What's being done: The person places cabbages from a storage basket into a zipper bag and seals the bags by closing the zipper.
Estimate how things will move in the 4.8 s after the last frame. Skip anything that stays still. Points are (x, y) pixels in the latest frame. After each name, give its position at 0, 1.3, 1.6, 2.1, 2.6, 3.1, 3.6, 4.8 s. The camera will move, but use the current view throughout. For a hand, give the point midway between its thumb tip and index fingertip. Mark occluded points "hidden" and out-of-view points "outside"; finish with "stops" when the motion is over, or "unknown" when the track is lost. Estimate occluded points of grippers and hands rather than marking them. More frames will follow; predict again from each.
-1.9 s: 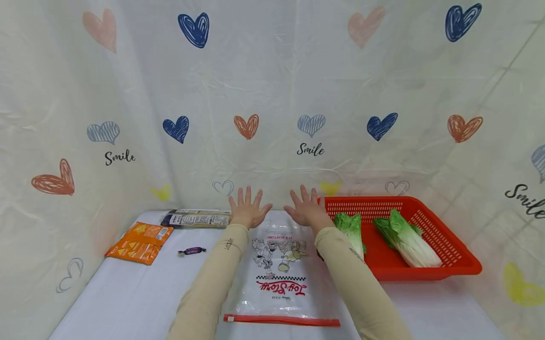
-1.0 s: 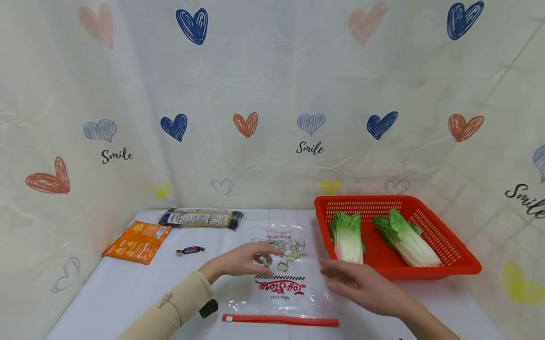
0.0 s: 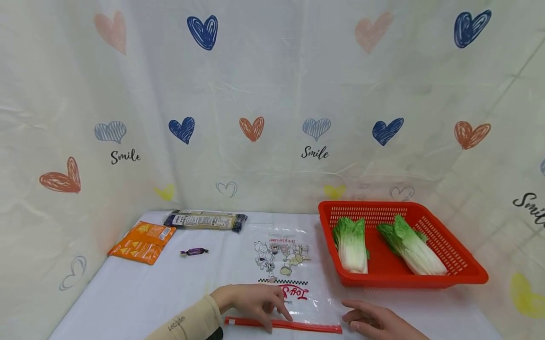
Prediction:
clear printed zipper bag with red seal: (283, 275) (283, 239) (286, 236) (287, 238) (285, 206) (279, 235) (285, 221) (273, 233)
left hand: (290, 325) (287, 229) (295, 225) (296, 227) (276, 189) (286, 219) (281, 199) (288, 214)
right hand: (354, 317) (320, 263) (311, 223) (309, 227) (316, 216) (307, 227) (309, 221) (337, 204)

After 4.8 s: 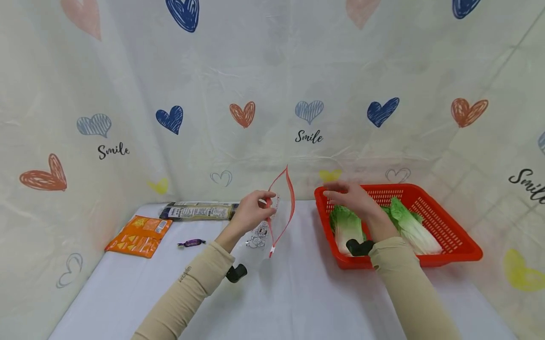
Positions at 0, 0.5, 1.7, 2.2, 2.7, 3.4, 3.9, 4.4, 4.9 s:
green and white napa cabbage: (347, 230) (347, 230) (347, 230) (347, 229) (347, 229) (350, 222) (342, 187) (322, 183) (318, 209)
left hand: (284, 204) (284, 204) (285, 205) (286, 205) (286, 205) (284, 203) (287, 203) (291, 201) (282, 193)
right hand: (332, 191) (361, 193) (351, 218) (359, 226) (353, 222) (354, 215) (356, 180) (342, 177) (326, 201)

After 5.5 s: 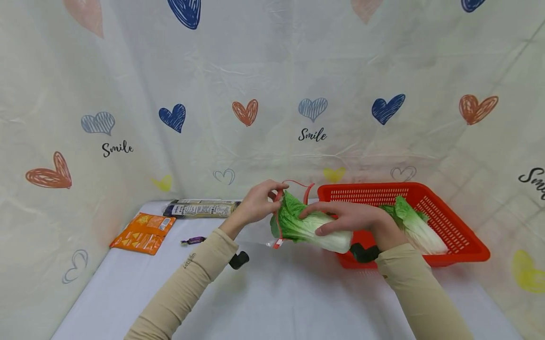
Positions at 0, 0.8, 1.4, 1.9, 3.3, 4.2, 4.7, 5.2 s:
clear printed zipper bag with red seal: (264, 225) (267, 228) (263, 222) (262, 221) (244, 189) (263, 203) (265, 203) (270, 201)
green and white napa cabbage: (312, 225) (310, 215) (295, 211) (292, 209) (286, 188) (286, 199) stops
left hand: (292, 196) (295, 200) (285, 186) (285, 187) (305, 201) (276, 194) (282, 197) (287, 198)
right hand: (316, 226) (311, 207) (315, 211) (313, 210) (314, 197) (308, 201) (302, 200) (300, 199)

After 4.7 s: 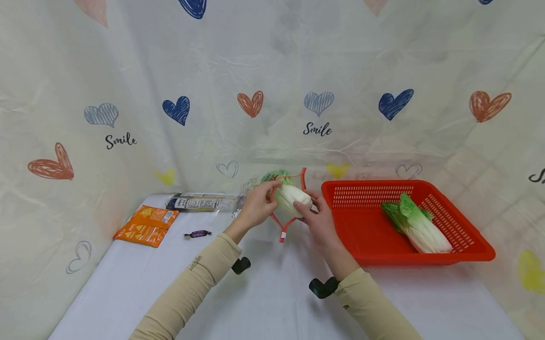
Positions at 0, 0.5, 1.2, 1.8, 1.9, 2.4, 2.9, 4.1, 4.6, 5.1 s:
clear printed zipper bag with red seal: (269, 198) (273, 196) (279, 196) (282, 204) (284, 207) (283, 214) (286, 207) (287, 196) (283, 185) (286, 175)
green and white napa cabbage: (288, 194) (287, 193) (287, 192) (286, 205) (288, 210) (286, 217) (289, 206) (287, 197) (278, 193) (282, 184)
left hand: (286, 193) (291, 194) (297, 198) (291, 188) (292, 188) (291, 193) (287, 196) (265, 210) (253, 164) (247, 141)
right hand: (306, 196) (304, 195) (302, 199) (305, 197) (310, 193) (310, 196) (318, 178) (327, 175) (333, 166) (341, 148)

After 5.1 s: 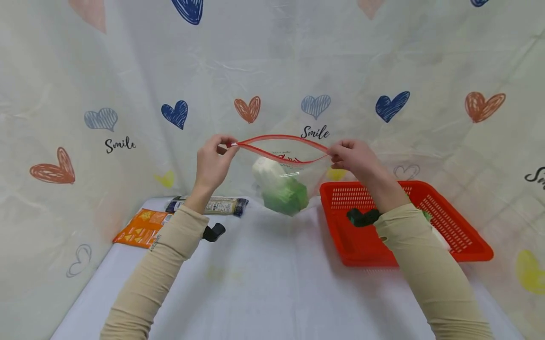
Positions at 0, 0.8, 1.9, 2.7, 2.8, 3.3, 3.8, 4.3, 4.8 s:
clear printed zipper bag with red seal: (283, 177) (284, 176) (284, 181) (283, 192) (284, 193) (277, 188) (267, 183) (273, 209) (272, 209)
green and white napa cabbage: (279, 186) (282, 188) (287, 203) (287, 209) (287, 209) (277, 206) (255, 191) (258, 204) (260, 208)
right hand: (337, 150) (335, 147) (332, 148) (326, 162) (327, 164) (330, 163) (321, 171) (323, 198) (345, 183)

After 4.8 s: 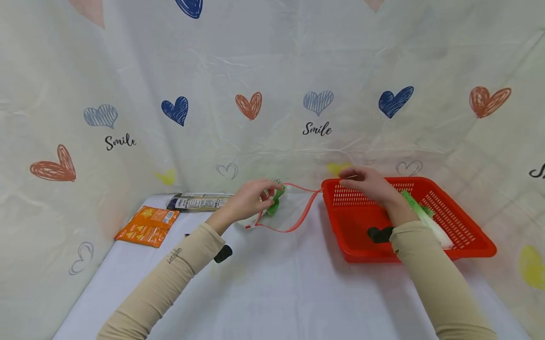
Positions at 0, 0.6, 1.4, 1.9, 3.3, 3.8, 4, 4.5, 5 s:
green and white napa cabbage: (426, 222) (426, 222) (426, 222) (417, 223) (406, 223) (404, 205) (398, 190) (351, 178) (313, 208)
right hand: (347, 180) (408, 179) (416, 209) (417, 218) (414, 221) (413, 200) (410, 187) (369, 181) (333, 211)

